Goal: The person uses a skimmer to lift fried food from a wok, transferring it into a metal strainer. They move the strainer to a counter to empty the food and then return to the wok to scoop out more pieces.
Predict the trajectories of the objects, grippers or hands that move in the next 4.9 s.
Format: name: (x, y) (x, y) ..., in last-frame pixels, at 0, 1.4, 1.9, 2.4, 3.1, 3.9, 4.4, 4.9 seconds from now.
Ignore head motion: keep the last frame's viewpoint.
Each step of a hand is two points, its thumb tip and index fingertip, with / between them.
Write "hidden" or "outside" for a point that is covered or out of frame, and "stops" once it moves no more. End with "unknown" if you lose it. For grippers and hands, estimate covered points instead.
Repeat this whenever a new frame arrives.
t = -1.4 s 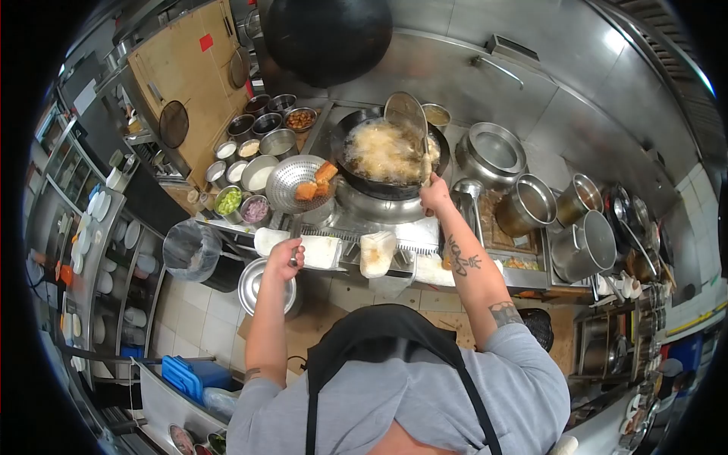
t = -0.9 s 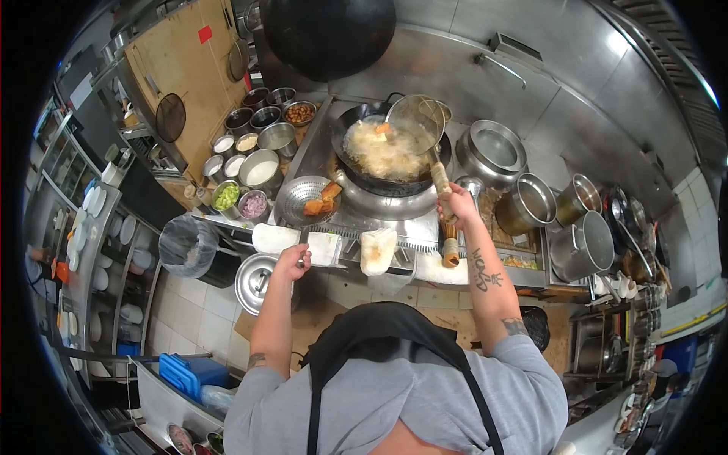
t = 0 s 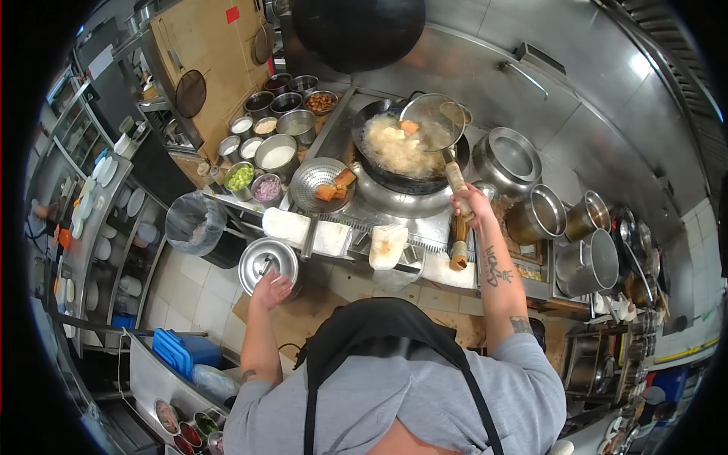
wire mesh skimmer with wooden handle: (436, 127) (342, 120) (454, 110) (432, 134) (437, 129) (413, 135) (424, 144) (424, 144)
perforated metal strainer with handle: (321, 190) (321, 190) (321, 190) (321, 190) (321, 190) (321, 190) (319, 181) (499, 304)
orange-brown fried food pieces: (337, 187) (337, 187) (337, 187) (337, 187) (337, 187) (325, 187) (333, 187) (522, 357)
left hand: (271, 268)/(279, 273) (345, 302)/(341, 301) (364, 294)/(364, 296) (362, 292)/(361, 294) (366, 290)/(365, 291) (305, 235)/(301, 239) (298, 258)/(294, 256) (413, 351)/(417, 345)
right hand: (458, 193)/(458, 182) (409, 209)/(411, 181) (477, 187)/(487, 165) (449, 199)/(447, 192) (454, 209)/(455, 192) (447, 223)/(456, 200) (437, 368)/(454, 355) (431, 414)/(447, 407)

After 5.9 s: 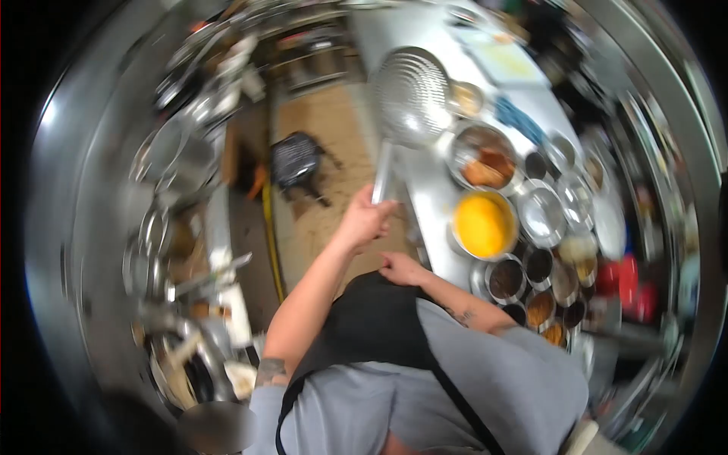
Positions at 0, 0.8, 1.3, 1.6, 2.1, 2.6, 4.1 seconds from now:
wire mesh skimmer with wooden handle: (168, 364) (168, 364) (147, 367) (147, 359) (163, 377) (152, 368) (161, 379)
perforated metal strainer with handle: (411, 104) (209, 439) (240, 436) stops
left hand: (395, 203)/(389, 196) (272, 447)/(266, 443) (273, 431)/(275, 428) (281, 433)/(284, 439) (237, 415)/(232, 412) (245, 425)/(239, 419) (248, 426)/(242, 421)
right hand: (383, 273)/(379, 254) (196, 335)/(184, 326) (186, 347)/(169, 338) (177, 350)/(170, 343) (181, 365)/(182, 362) (182, 366)/(180, 364) (176, 374)/(177, 373)

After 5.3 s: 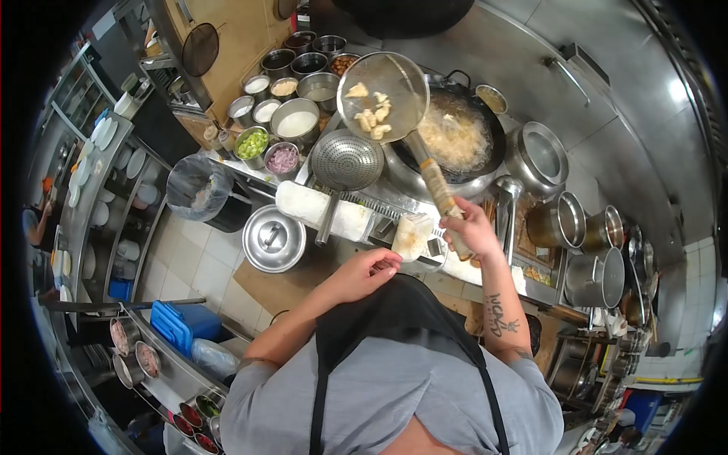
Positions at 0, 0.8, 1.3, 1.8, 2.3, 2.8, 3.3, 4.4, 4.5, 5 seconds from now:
wire mesh skimmer with wooden handle: (387, 104) (430, 78) (457, 101) (445, 105) (439, 96) (439, 97) (449, 101) (440, 117) (441, 119) (386, 104)
pale golden fried food pieces: (371, 113) (345, 166) stops
left hand: (393, 272)/(399, 261) (409, 285)/(419, 276) (408, 287)/(419, 277) (406, 289)/(418, 277) (407, 295)/(418, 284) (405, 301)/(417, 289) (402, 300)/(415, 287) (402, 289)/(414, 280) stops
right hand: (442, 222)/(442, 200) (467, 212)/(479, 183) (460, 183)/(463, 170) (463, 195)/(463, 180) (455, 192)/(466, 172) (455, 195)/(469, 173) (443, 189)/(452, 172) (454, 219)/(456, 201) (452, 221)/(453, 200) (434, 234)/(444, 202)

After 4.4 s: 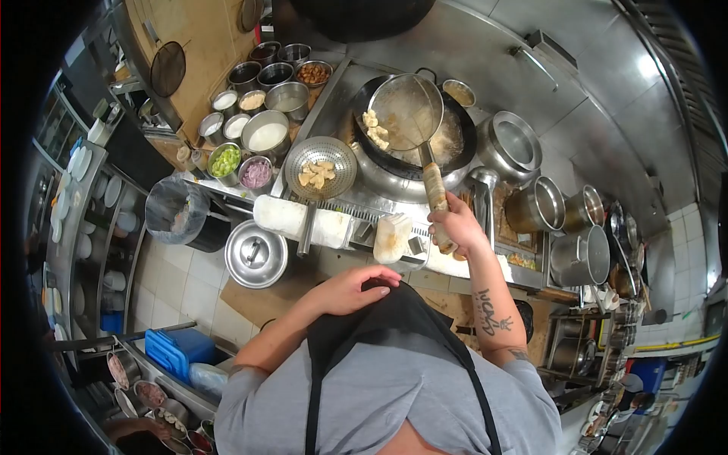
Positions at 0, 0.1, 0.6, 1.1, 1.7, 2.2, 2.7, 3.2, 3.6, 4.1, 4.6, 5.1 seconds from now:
wire mesh skimmer with wooden handle: (408, 117) (410, 119) (354, 109) (443, 87) (426, 123) (424, 122) (452, 122) (459, 118) (460, 104) (449, 106) (437, 94) (353, 97)
left hand: (388, 291)/(399, 281) (389, 292)/(400, 280) (390, 290)/(401, 277) (392, 313)/(411, 300) (394, 314)/(413, 301) (396, 314)/(417, 301) (395, 317)/(416, 304) (395, 313)/(414, 300) (393, 313)/(414, 299) (387, 313)/(407, 298) (391, 314)/(410, 299) (390, 318)/(408, 302)
right hand: (432, 216)/(432, 199) (430, 218)/(429, 198) (414, 233)/(420, 201) (467, 200)/(475, 176) (463, 200)/(460, 190) (463, 219)/(461, 202) (467, 220)/(473, 200) (471, 217)/(481, 197) (465, 181)/(473, 166) (458, 173)/(457, 165) (460, 191)/(459, 175) (420, 219)/(428, 188)

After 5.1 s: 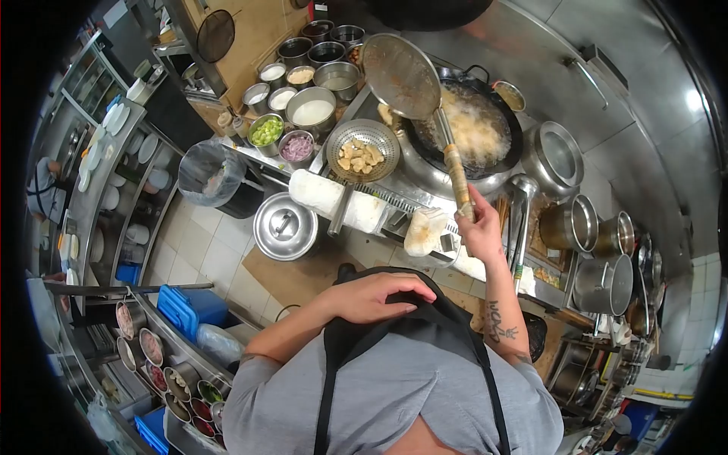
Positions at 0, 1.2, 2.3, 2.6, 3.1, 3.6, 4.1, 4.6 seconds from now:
wire mesh skimmer with wooden handle: (406, 83) (477, 120) (514, 130) (515, 140) (490, 105) (456, 83) (488, 112) (489, 126)
right hand: (458, 217)/(469, 186) (500, 216)/(497, 197) (508, 229)/(521, 210) (503, 219)/(505, 208) (495, 219)/(502, 200) (479, 212)/(490, 188) (491, 226)/(505, 204) (497, 223)/(502, 209)

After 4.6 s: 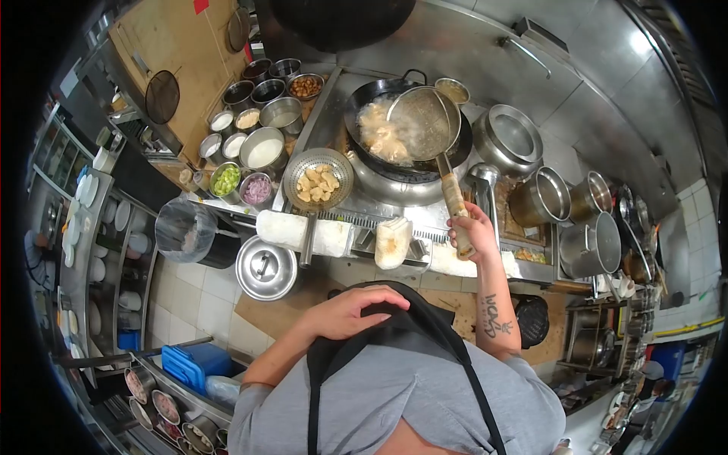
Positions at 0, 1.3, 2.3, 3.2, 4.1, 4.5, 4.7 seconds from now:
wire mesh skimmer with wooden handle: (425, 127) (433, 118) (443, 123) (456, 120) (454, 132) (396, 102) (344, 112)
right hand: (455, 219)/(458, 203) (456, 231)/(465, 209) (461, 225)/(467, 208) (473, 227)/(484, 205) (470, 223)/(477, 208) (438, 221)/(443, 196) (408, 223)/(412, 196)

